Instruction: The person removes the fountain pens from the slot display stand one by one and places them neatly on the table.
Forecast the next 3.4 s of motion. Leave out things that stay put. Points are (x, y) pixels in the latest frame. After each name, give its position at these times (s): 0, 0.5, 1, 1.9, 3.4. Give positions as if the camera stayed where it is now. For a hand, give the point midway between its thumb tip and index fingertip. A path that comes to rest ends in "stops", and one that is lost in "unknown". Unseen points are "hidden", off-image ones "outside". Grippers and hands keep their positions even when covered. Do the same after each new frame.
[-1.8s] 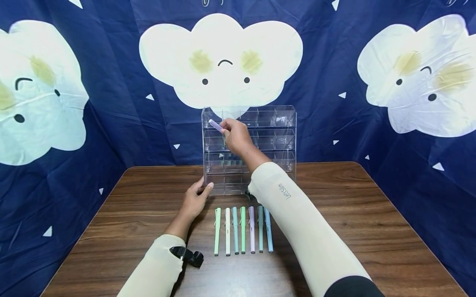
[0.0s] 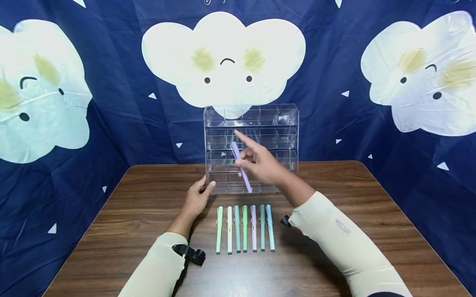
purple fountain pen: (242, 167) (257, 184) (271, 201) (280, 218) (278, 228)
right hand: (229, 145) (244, 169) (260, 188) (269, 205) (266, 215)

